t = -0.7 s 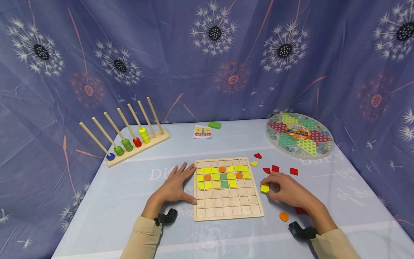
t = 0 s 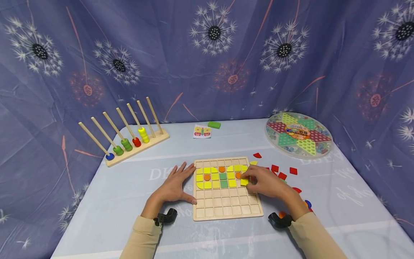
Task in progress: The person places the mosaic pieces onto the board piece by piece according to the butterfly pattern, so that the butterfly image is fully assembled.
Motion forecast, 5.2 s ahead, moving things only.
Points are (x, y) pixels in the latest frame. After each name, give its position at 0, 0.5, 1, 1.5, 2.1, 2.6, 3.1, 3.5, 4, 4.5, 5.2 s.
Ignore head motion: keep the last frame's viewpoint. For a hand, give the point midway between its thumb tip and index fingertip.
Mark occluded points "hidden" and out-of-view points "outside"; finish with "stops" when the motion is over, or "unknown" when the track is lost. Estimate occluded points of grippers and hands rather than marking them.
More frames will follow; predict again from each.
yellow quarter-circle tile: (254, 163) (254, 163) (254, 163) (254, 163) (254, 163) (254, 163) (253, 163) (256, 167) (258, 170) (259, 175) (253, 179)
right hand: (245, 185) (242, 185) (245, 182) (266, 170) (281, 175) (267, 169) (254, 163) (255, 171) (257, 173) (259, 179) (252, 183)

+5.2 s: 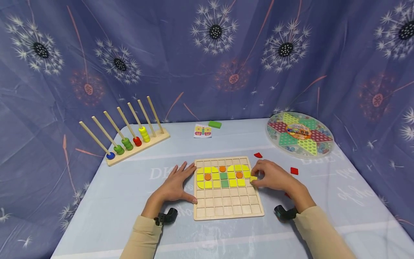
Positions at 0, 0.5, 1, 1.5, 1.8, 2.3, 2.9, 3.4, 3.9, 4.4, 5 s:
red quarter-circle tile: hidden hidden hidden hidden (267, 171) (268, 172) (266, 175) (265, 174) (265, 173) (249, 175) (219, 186)
right hand: (252, 183) (249, 186) (249, 184) (257, 178) (267, 171) (268, 174) (268, 177) (266, 175) (266, 176) (249, 178) (220, 188)

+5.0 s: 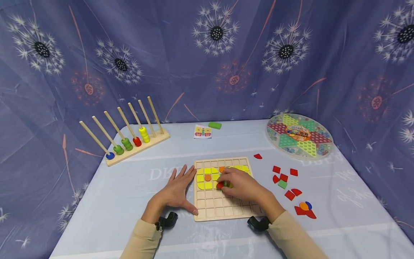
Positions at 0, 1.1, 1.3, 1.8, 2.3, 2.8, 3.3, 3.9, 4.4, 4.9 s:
red quarter-circle tile: (219, 186) (200, 194) stops
red square tile: (276, 170) (276, 170) (276, 170) (276, 170) (276, 170) (276, 170) (276, 170) (274, 168) (258, 172) (239, 180)
right hand: (220, 189) (200, 198) (200, 198) (200, 197) (218, 185) (250, 165) (277, 165) (275, 170) (258, 174) (238, 182)

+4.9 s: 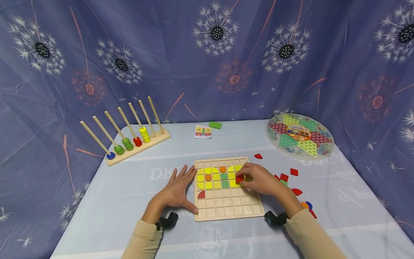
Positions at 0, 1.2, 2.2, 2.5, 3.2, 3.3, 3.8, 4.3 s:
red square tile: (239, 180) (210, 194) stops
right hand: (238, 182) (208, 197) (234, 187) (256, 182) (286, 181) stops

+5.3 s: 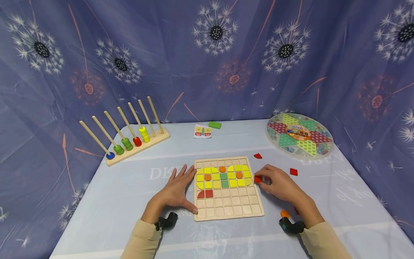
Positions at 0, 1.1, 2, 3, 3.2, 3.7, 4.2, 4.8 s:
red square tile: (257, 180) (219, 194) stops
green square tile: (281, 186) (281, 186) (281, 186) (281, 186) (281, 186) (281, 188) (275, 188) (245, 188)
right hand: (258, 182) (219, 196) (218, 197) (268, 188) (279, 190) (282, 191) (274, 192) (245, 192)

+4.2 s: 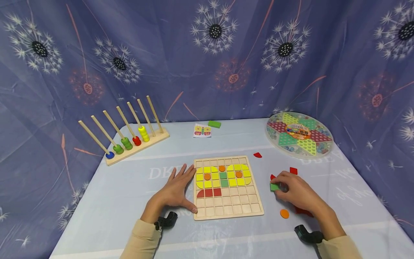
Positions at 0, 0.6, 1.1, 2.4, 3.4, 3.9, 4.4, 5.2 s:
green square tile: (274, 187) (245, 187) (226, 190) stops
right hand: (274, 191) (245, 191) (226, 192) (264, 185) (285, 187) (278, 184) (279, 185) (286, 184)

